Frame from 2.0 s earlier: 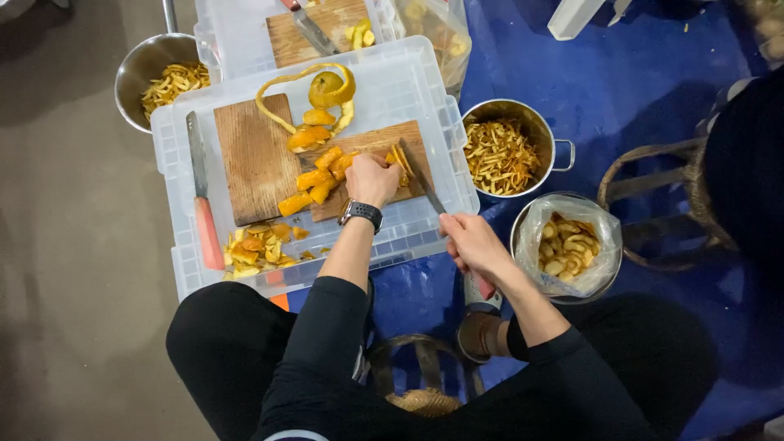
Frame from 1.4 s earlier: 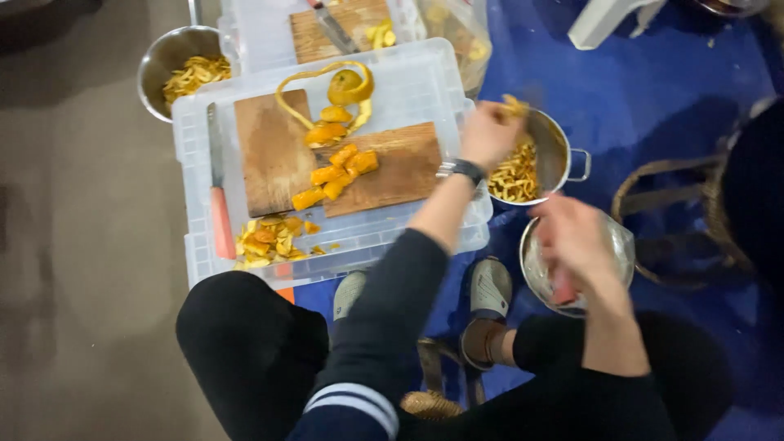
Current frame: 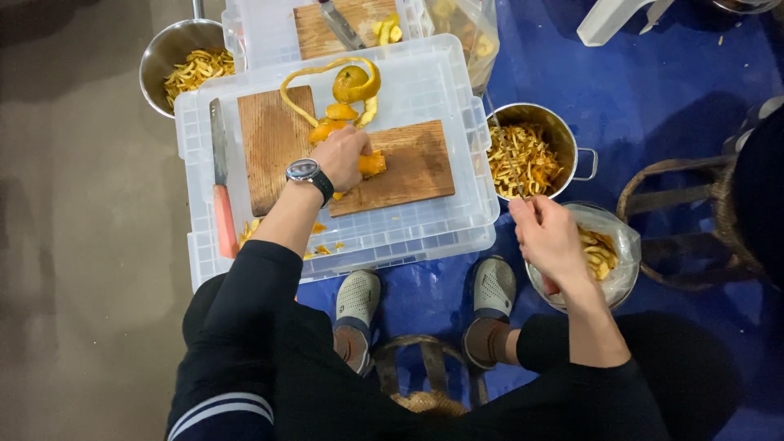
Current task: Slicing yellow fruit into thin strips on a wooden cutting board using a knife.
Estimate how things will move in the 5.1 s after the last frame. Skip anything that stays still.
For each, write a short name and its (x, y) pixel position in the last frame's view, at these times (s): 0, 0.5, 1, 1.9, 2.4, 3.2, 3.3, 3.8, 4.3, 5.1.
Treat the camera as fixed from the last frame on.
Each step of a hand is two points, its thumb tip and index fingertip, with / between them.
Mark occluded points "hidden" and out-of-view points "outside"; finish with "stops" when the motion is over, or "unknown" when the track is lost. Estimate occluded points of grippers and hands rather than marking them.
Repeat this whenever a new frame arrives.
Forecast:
pink-handled knife: (521, 196) (468, 212) (458, 219) (447, 223) (441, 215) (442, 222) (437, 213) (444, 213) (438, 225) (440, 229)
orange-yellow peel piece: (372, 163) (403, 146) (414, 167) (415, 166) (411, 167) (414, 165) stops
left hand: (355, 175)/(364, 153) (422, 166)/(405, 152) (416, 171)/(407, 171) (413, 169)/(404, 169) stops
right hand: (515, 198)/(522, 226) (468, 219)/(461, 238) (456, 222)/(451, 242) (452, 227)/(448, 256) (442, 214)/(439, 243) (444, 221)/(442, 253) (440, 210)/(439, 243) (447, 212)/(443, 244) (441, 226)/(438, 252) (445, 231)/(442, 259)

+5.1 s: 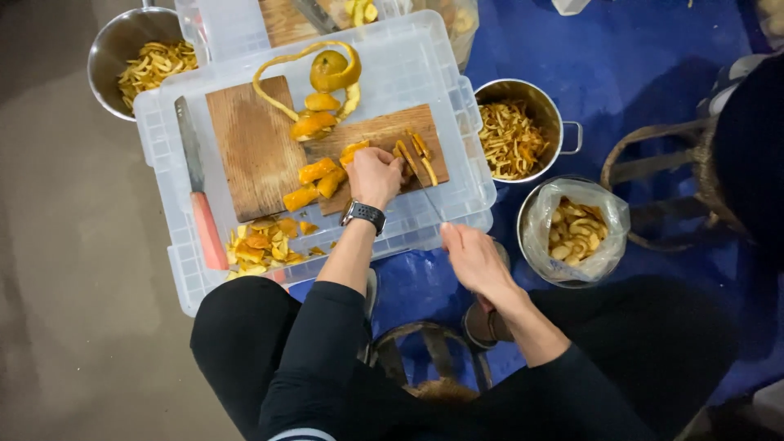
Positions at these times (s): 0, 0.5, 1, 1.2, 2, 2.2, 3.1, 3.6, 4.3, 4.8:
pink-handled knife: (441, 220) (495, 187) (480, 196) (466, 203) (625, 160) (579, 168) (462, 208) (453, 215) (449, 208) (448, 210)
orange-yellow peel piece: (410, 158) (412, 153) (415, 148) (409, 148) (537, 151) hidden hidden hidden hidden hidden
orange-yellow peel piece: (353, 151) (353, 151) (353, 151) (353, 151) (353, 151) (353, 151) (409, 151) stops
left hand: (401, 160)/(398, 163) (415, 149)/(399, 154) (409, 163)/(399, 154) (410, 151)/(390, 145) (541, 129)/(539, 121) (459, 135)/(464, 123) (412, 156)/(398, 153) (406, 153)/(403, 158) (404, 157)/(403, 160) (394, 155)/(396, 159)
right hand: (447, 222)/(445, 251) (491, 188)/(486, 216) (483, 200)/(477, 226) (465, 204)/(461, 230) (633, 160)/(598, 186) (597, 164)/(564, 192) (466, 207)/(459, 233) (458, 216)/(450, 235) (452, 209)/(449, 238) (449, 212)/(447, 239)

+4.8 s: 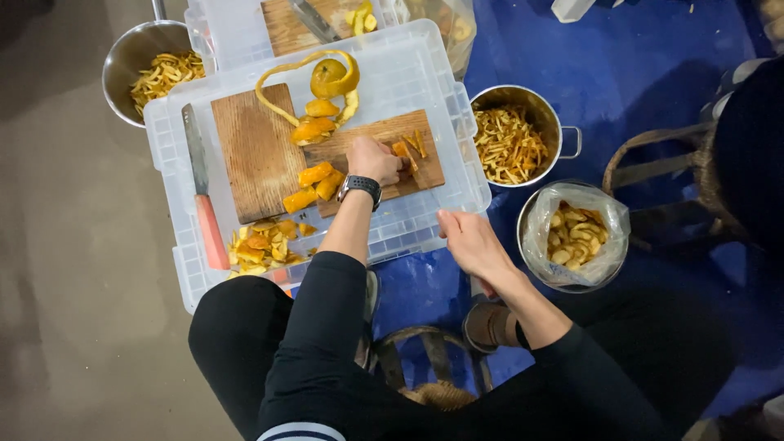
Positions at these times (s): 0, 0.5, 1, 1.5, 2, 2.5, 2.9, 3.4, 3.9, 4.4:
pink-handled knife: (441, 211) (436, 206) (446, 202) (431, 215) (431, 215) (434, 215) (445, 200) (445, 214) (591, 159) (497, 185)
orange-yellow peel piece: (403, 152) (402, 152) (389, 157) (392, 158) (392, 159) (391, 156) (391, 153) (401, 148) (540, 127) hidden
left hand: (392, 158)/(393, 162) (400, 166)/(399, 161) (390, 160)/(381, 154) (386, 167)/(385, 159) (378, 167)/(380, 165) (381, 169)/(386, 169) (383, 167)/(387, 165) (408, 151)/(399, 153) (534, 117)/(522, 116) (322, 186)/(317, 171)
right hand: (442, 212)/(440, 240) (433, 202)/(436, 233) (446, 202)/(445, 233) (434, 217)/(433, 244) (436, 214)/(438, 248) (436, 219)/(443, 250) (442, 204)/(440, 233) (452, 206)/(444, 233) (597, 162)/(566, 186) (498, 189)/(488, 207)

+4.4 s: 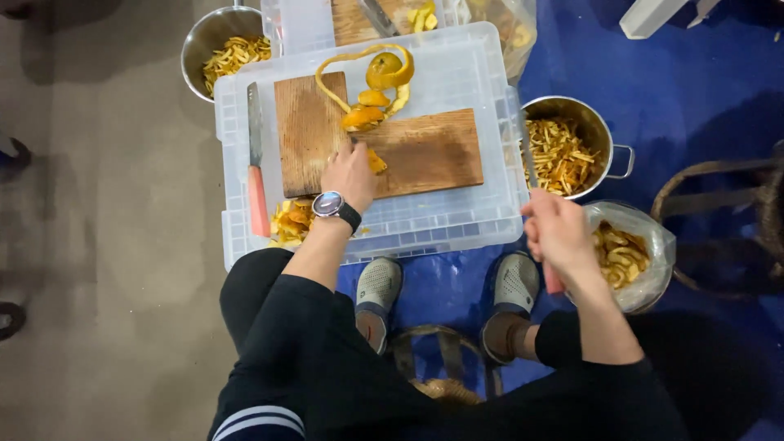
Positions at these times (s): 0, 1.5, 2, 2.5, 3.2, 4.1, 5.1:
pink-handled knife: (535, 190) (472, 216) (457, 214) (452, 207) (452, 205) (457, 215) (452, 218)
stack of orange-yellow peel pieces: (371, 160) (427, 157) (429, 156) (430, 156) (430, 157) (434, 158) (438, 155)
left hand: (363, 173)/(360, 158) (430, 160)/(418, 156) (421, 159)/(413, 159) (419, 161)/(413, 159) (424, 158)/(419, 159) (423, 160)/(419, 159) (416, 162)/(416, 159)
right hand: (536, 194)/(523, 211) (476, 220)/(468, 247) (457, 217)/(456, 239) (454, 207)/(456, 234) (452, 206)/(451, 234) (460, 218)/(460, 248) (453, 218)/(452, 241)

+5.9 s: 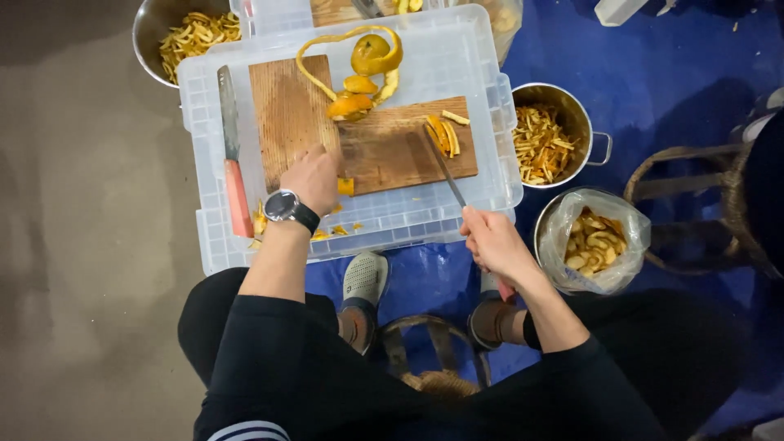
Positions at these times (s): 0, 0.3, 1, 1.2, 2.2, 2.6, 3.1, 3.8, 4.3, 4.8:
pink-handled knife: (464, 207) (470, 203) (461, 216) (454, 214) (448, 216) (453, 219) (450, 219) (459, 209) (495, 172) (454, 210)
stack of orange-yellow peel pieces: (442, 135) (449, 130) (449, 130) (449, 130) (449, 130) (449, 130) (449, 130) (449, 130) (449, 130) (422, 136)
orange-yellow peel piece: (342, 186) (364, 175) (412, 154) (414, 154) (410, 155) (408, 155) (411, 158) (416, 153) (429, 137) (422, 148)
left hand: (328, 180)/(336, 177) (351, 165)/(358, 161) (414, 166)/(412, 164) (411, 168)/(409, 167) (411, 162)/(403, 169) (412, 167)/(404, 170) (411, 173)/(401, 176) (416, 176)/(413, 171) (426, 146)/(419, 138) (430, 136)/(414, 134)
right hand: (468, 210)/(461, 235) (473, 207)/(465, 231) (465, 218)/(461, 248) (454, 217)/(456, 240) (452, 216)/(452, 247) (457, 222)/(457, 254) (455, 216)/(456, 250) (459, 209)/(462, 241) (490, 173)/(491, 201) (461, 197)/(447, 229)

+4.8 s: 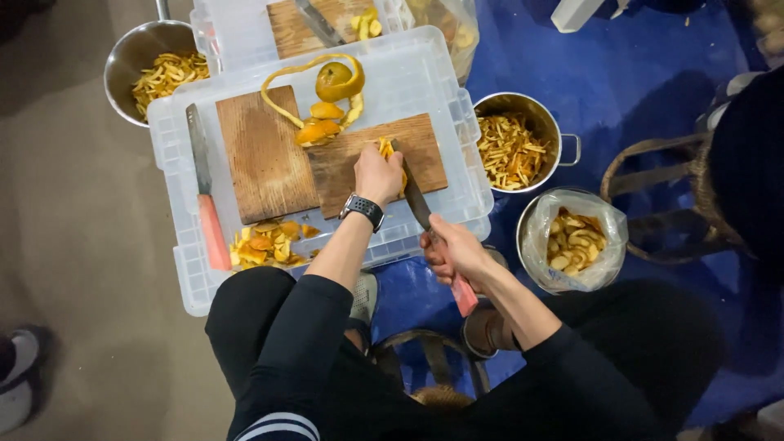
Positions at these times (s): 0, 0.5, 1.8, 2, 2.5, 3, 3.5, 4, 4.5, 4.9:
pink-handled knife: (426, 224) (590, 173) (510, 149) (507, 150) (518, 162) (500, 178) (507, 179) (487, 185) (483, 181) (494, 181)
stack of orange-yellow peel pieces: (390, 154) (542, 82) hidden hidden hidden hidden hidden hidden hidden hidden
orange-yellow peel piece: (393, 165) (542, 92) hidden hidden hidden hidden hidden hidden hidden hidden
curled orange peel: (316, 131) (316, 131) (329, 118) (331, 115) (320, 87) (334, 110) (336, 118) (332, 122) (335, 123) (328, 130)
left hand: (398, 153)/(383, 153) (544, 84)/(528, 84) (336, 115)/(323, 79) (338, 130)/(321, 104) (323, 98)/(314, 74) (326, 136)/(330, 74) (360, 152)/(354, 147) (332, 180)/(329, 154) (344, 158)/(342, 158) (304, 207)/(298, 207)
right hand: (432, 211)/(422, 243) (599, 167)/(571, 198) (497, 165)/(532, 175) (494, 167)/(526, 178) (506, 176)/(532, 190) (490, 197)/(509, 199) (497, 200)/(515, 197) (476, 207)/(495, 205) (474, 205)/(489, 189) (485, 205)/(504, 199)

